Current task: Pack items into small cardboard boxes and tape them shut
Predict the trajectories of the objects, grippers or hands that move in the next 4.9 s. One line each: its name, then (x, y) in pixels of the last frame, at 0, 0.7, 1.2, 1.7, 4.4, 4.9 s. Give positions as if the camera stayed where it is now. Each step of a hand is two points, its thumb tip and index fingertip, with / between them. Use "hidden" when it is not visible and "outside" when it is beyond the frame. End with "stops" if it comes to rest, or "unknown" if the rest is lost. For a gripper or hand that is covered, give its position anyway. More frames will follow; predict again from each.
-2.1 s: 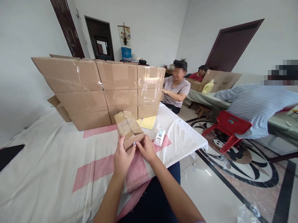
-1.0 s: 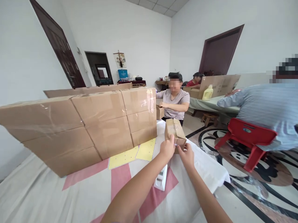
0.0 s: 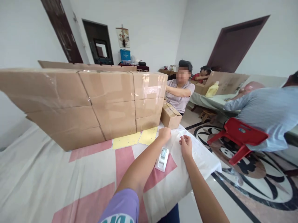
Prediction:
small cardboard box with notched flaps: (42, 127) (42, 127) (45, 115) outside hidden hidden
white and green drink carton: hidden hidden hidden (42, 127) (146, 179) (143, 185)
left hand: (172, 134)/(169, 132) (35, 161)/(36, 154) (55, 130)/(53, 121) outside/(3, 134) unknown
right hand: (182, 136)/(183, 136) (131, 135)/(134, 138) (36, 189)/(43, 183) (38, 149)/(46, 141) (152, 174)/(143, 173) (150, 177)/(143, 174)

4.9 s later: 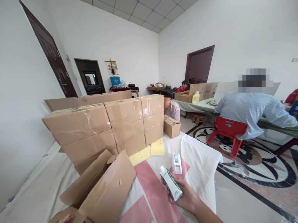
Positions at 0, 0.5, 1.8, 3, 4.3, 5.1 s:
small cardboard box with notched flaps: hidden hidden (126, 194) (135, 192) (141, 183) (148, 183)
white and green drink carton: (170, 183) (177, 181) (132, 193) (135, 194) hidden hidden
right hand: (173, 177)/(166, 178) (181, 176)/(173, 172) (143, 188)/(134, 191) (158, 171)/(148, 168) (150, 161)/(147, 161) (157, 162)/(153, 148)

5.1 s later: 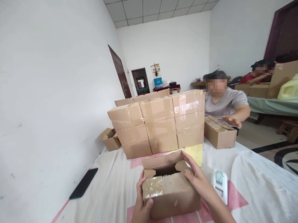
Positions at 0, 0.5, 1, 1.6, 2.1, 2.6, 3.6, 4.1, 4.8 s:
left hand: (150, 197)/(146, 177) (151, 200)/(143, 176) (151, 200)/(148, 182) (151, 199)/(147, 181) (152, 200)/(148, 181) (151, 201)/(147, 181) (152, 199)/(147, 181) stops
right hand: (184, 170)/(182, 152) (186, 165)/(185, 165) (186, 168)/(183, 164) (186, 171)/(179, 163) stops

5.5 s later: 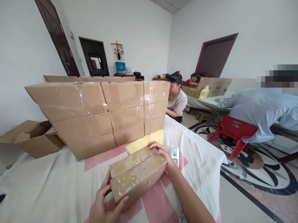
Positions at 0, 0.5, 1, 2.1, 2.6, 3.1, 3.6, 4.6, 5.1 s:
small cardboard box with notched flaps: (138, 175) (138, 176) (132, 174) stops
right hand: (156, 153)/(151, 149) (157, 153)/(151, 149) (186, 137)/(184, 135) (177, 142)/(175, 144) stops

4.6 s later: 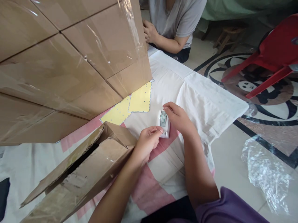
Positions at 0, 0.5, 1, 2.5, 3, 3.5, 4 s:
left hand: (164, 130)/(163, 132) (166, 128)/(163, 131) (166, 128)/(159, 134) (165, 153)/(163, 156) (170, 153)/(167, 161) (166, 150)/(169, 156) (165, 150)/(173, 153)
right hand: (166, 108)/(163, 111) (166, 107)/(163, 111) (168, 108)/(164, 112) (153, 114)/(147, 124) stops

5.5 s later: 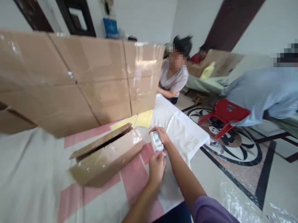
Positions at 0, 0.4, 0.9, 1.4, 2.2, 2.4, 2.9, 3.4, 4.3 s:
small cardboard box with notched flaps: (108, 157) (108, 157) (108, 157) (108, 157) (108, 157) (108, 157) (108, 157) (112, 153) (114, 153)
strip of clear tape: hidden hidden hidden hidden (153, 151) (148, 157) (124, 166) (115, 141) (112, 142)
left hand: (166, 150)/(166, 158) (168, 150)/(165, 154) (165, 152)/(165, 157) (163, 154)/(164, 156) (153, 157)/(158, 161) (149, 162)/(149, 173) (116, 182)/(121, 177) (114, 155)/(114, 142) (117, 160)/(119, 144)
right hand: (155, 125)/(150, 133) (156, 125)/(151, 133) (157, 125)/(151, 133) (159, 124)/(152, 132) (156, 144)/(153, 142) (151, 163)/(147, 156) (132, 160)/(130, 163) (119, 139)/(118, 143) (120, 139)/(118, 141)

